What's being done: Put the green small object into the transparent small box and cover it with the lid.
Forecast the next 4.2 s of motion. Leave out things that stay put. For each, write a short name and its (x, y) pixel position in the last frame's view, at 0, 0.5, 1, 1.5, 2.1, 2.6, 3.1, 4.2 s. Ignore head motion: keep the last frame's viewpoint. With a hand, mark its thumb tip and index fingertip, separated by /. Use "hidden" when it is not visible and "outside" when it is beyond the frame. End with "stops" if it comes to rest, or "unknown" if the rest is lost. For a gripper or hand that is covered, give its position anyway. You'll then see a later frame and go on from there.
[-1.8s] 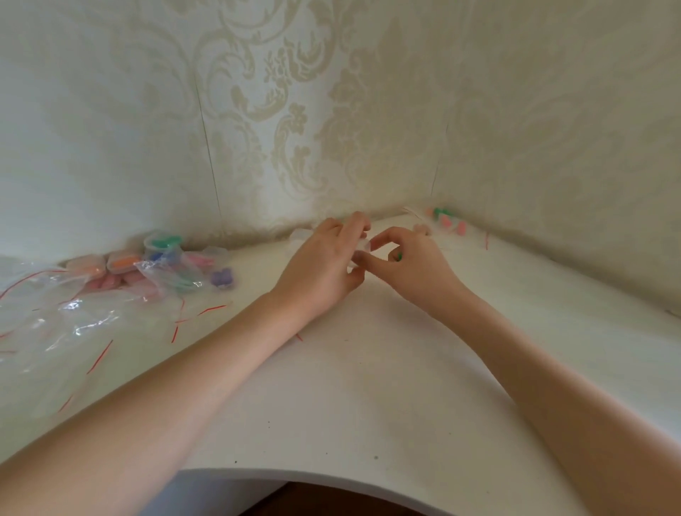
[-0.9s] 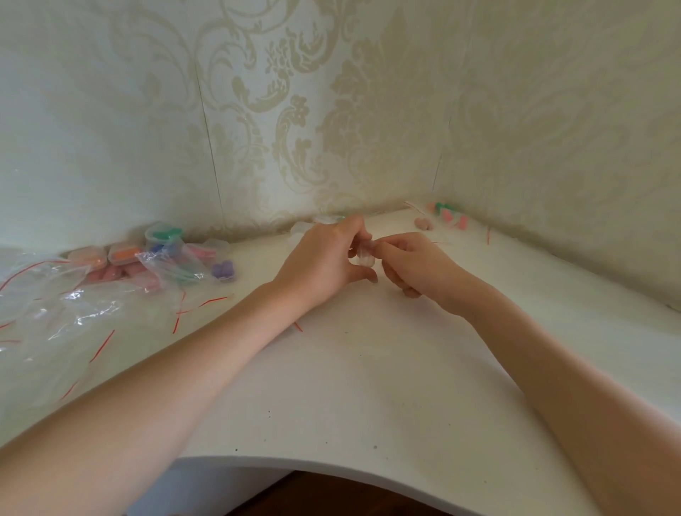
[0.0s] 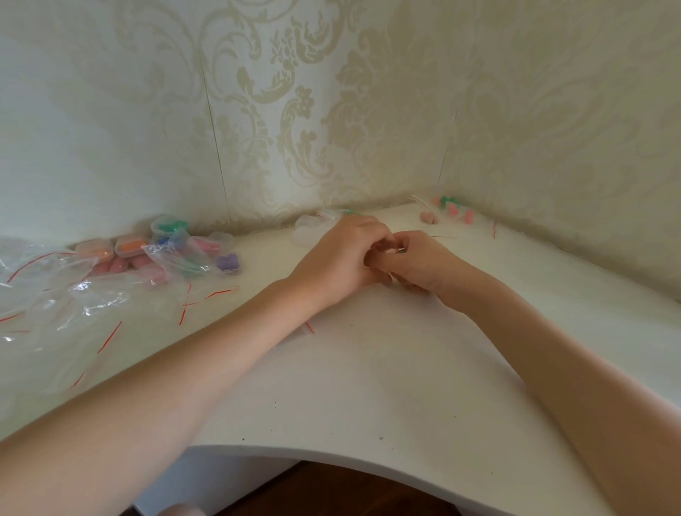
small clear lidded box: (385, 251) (374, 239) (370, 234) (371, 241) (363, 240) (370, 246) (375, 247) (370, 235)
green earplug: hidden hidden hidden hidden (378, 248) (378, 251) (374, 249) (366, 235)
green earplug: hidden hidden hidden hidden (396, 238) (385, 243) (386, 249) (375, 235)
left hand: (389, 276)/(389, 250) (400, 258)/(393, 226) (370, 253)/(370, 229) (389, 253)/(379, 239) (372, 244)/(372, 234) (374, 246)/(374, 240) (372, 241)/(381, 243) (361, 231)/(370, 232)
right hand: (358, 252)/(380, 267) (390, 219)/(384, 247) (387, 235)/(391, 244) (371, 232)/(389, 244) (399, 244)/(390, 223) (385, 230)/(386, 231) (380, 232)/(383, 237) (364, 238)/(371, 226)

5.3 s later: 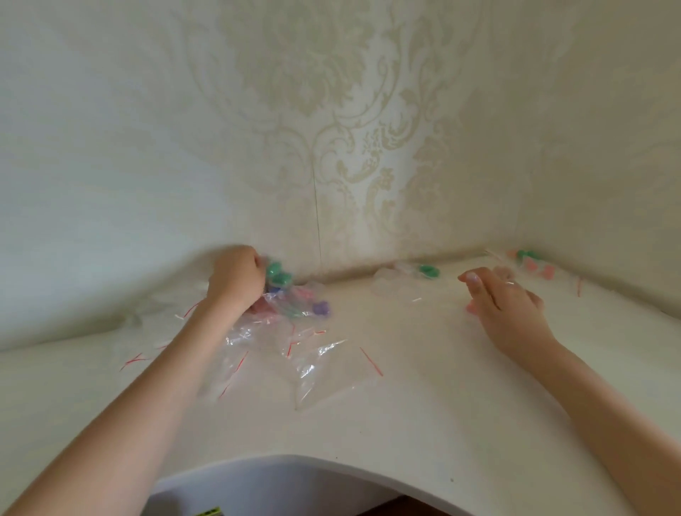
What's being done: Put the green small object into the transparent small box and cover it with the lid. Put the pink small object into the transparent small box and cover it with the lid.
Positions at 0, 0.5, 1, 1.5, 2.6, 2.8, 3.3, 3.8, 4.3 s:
small clear lidded box: (270, 267) (257, 283) stops
green earplug: (271, 267) (257, 283) stops
green earplug: (275, 270) (260, 286) stops
small clear zip bag: hidden hidden hidden (461, 291) (433, 292) (433, 294) (440, 290) stops
pair of pink earplugs: (471, 309) (469, 306) (466, 303) (463, 301) hidden hidden (445, 311) hidden hidden
left hand: (255, 262)/(259, 277) (313, 320)/(291, 351) (346, 281)/(330, 303) (449, 295)/(438, 297) (444, 283)/(439, 293) (450, 279)/(437, 293) (446, 269)/(449, 296) (436, 275)/(441, 300) (449, 269)/(443, 292)
right hand: (473, 274)/(461, 283) (471, 291)/(457, 292) (470, 295)/(460, 298) (474, 266)/(464, 276) (434, 295)/(444, 291) (441, 296)/(443, 287) (451, 284)/(453, 302) (461, 285)/(463, 302) (464, 297)/(444, 307)

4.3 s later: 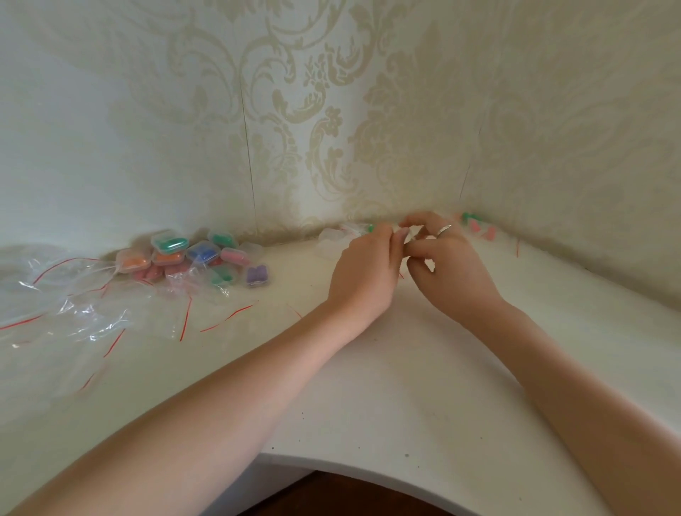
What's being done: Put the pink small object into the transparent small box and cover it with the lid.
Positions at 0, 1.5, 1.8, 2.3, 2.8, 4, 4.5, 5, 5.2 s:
small clear zip bag: (402, 239) (360, 226) (303, 246) (235, 277) stops
pair of pink earplugs: hidden (417, 228) (434, 230) (434, 249) (445, 266) hidden hidden hidden hidden
left hand: (403, 224)/(396, 250) (317, 216)/(327, 222) (273, 209)/(289, 202) (277, 238)/(275, 232) (340, 252)/(336, 234) (398, 226)/(402, 242) (395, 231)/(401, 248) (411, 259)/(395, 234) (409, 264)/(402, 243)
right hand: (417, 257)/(396, 268) (412, 228)/(405, 232) (429, 227)/(419, 241) (439, 277)/(428, 264) (446, 267)/(422, 255) (399, 241)/(390, 238) (398, 244)/(386, 240) (408, 235)/(400, 264) (405, 241)/(407, 269)

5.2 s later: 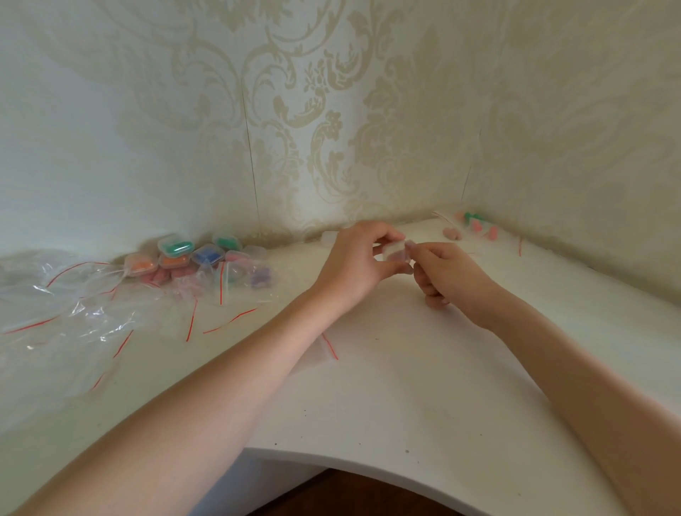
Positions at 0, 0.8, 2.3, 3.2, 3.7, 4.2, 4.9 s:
pair of pink earplugs: hidden hidden (416, 244) hidden hidden (410, 249) (407, 259)
small clear lidded box: (396, 253) (422, 262) (411, 260) (410, 265) (411, 267) (405, 265) (408, 261)
left hand: (410, 264)/(403, 243) (423, 287)/(414, 261) (416, 268)/(415, 258) (425, 277)/(407, 258) (414, 268)/(407, 257) (399, 256)/(405, 257) (407, 260)/(418, 255)
right hand: (405, 241)/(408, 269) (438, 225)/(420, 255) (407, 243)/(402, 229) (408, 257)/(415, 262) (405, 249)/(404, 260) (409, 227)/(416, 239) (403, 245)/(405, 244)

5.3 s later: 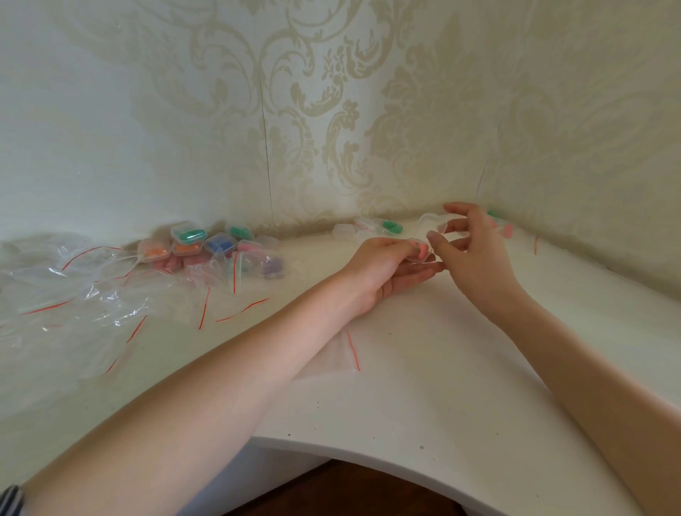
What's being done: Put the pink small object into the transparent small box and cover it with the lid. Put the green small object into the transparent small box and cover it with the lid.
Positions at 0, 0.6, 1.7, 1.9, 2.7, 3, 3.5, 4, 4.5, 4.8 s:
pair of pink earplugs: (421, 251) (413, 253) hidden hidden (297, 253) stops
small clear lidded box: (421, 252) (410, 252) hidden hidden (297, 253) stops
small clear zip bag: (382, 227) (382, 227) (382, 227) (382, 227) (382, 227) (382, 227) (382, 227) (382, 227) (420, 207) (430, 210)
pair of green earplugs: (392, 227) (392, 227) (392, 227) (392, 227) (392, 227) (392, 227) (392, 227) (392, 227) (418, 210) (415, 220)
left hand: (428, 254)/(434, 250) (412, 249)/(423, 253) (277, 237)/(274, 225) (275, 241)/(271, 230) (277, 221)/(286, 187) (299, 247)/(295, 217) (308, 242)/(325, 224) (357, 250)/(382, 242) (373, 228)/(377, 200) (417, 232)/(415, 232)
right hand: (430, 231)/(442, 205) (440, 221)/(420, 229) (431, 240)/(419, 247) (431, 242)/(419, 247) (427, 245)/(416, 249) (430, 244)/(419, 248) (442, 249)/(431, 243) (472, 259)/(472, 223) (424, 202)/(416, 209) (425, 229)/(429, 206)

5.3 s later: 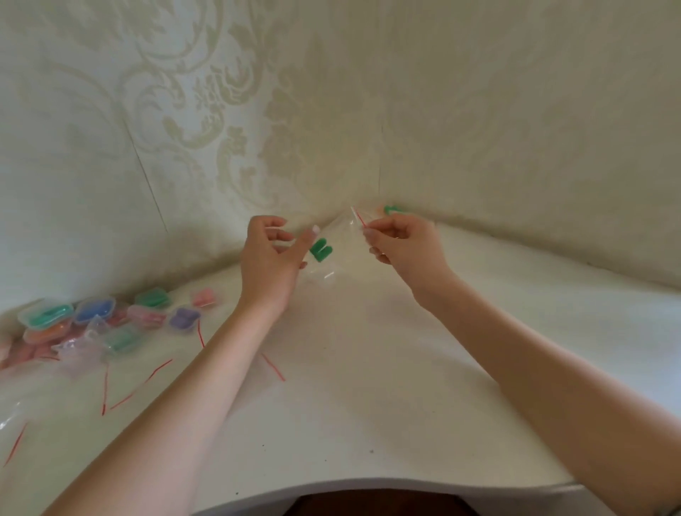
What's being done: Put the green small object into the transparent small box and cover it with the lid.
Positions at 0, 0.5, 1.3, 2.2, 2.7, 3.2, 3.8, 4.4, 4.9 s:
small clear zip bag: (335, 236) (338, 250) (340, 233) (338, 244) (343, 233) (347, 237) (347, 244) (346, 245) (332, 252)
pair of green earplugs: (320, 250) hidden hidden (337, 259) (331, 221) (332, 234) (330, 236) (329, 245) (325, 250)
left hand: (313, 225)/(289, 223) (342, 232)/(340, 250) (337, 230)/(338, 263) (314, 238)/(318, 249) (336, 225)/(334, 251) (319, 237)/(320, 236) (326, 243)/(337, 247) (320, 241)/(333, 252) (284, 232)/(295, 244)
right hand: (363, 232)/(358, 234) (329, 261)/(350, 264) (347, 235)/(356, 253) (352, 241)/(355, 239) (357, 257)/(333, 225) (350, 234)/(342, 243) (326, 246)/(331, 241) (330, 243)/(329, 244) (327, 250)/(320, 252)

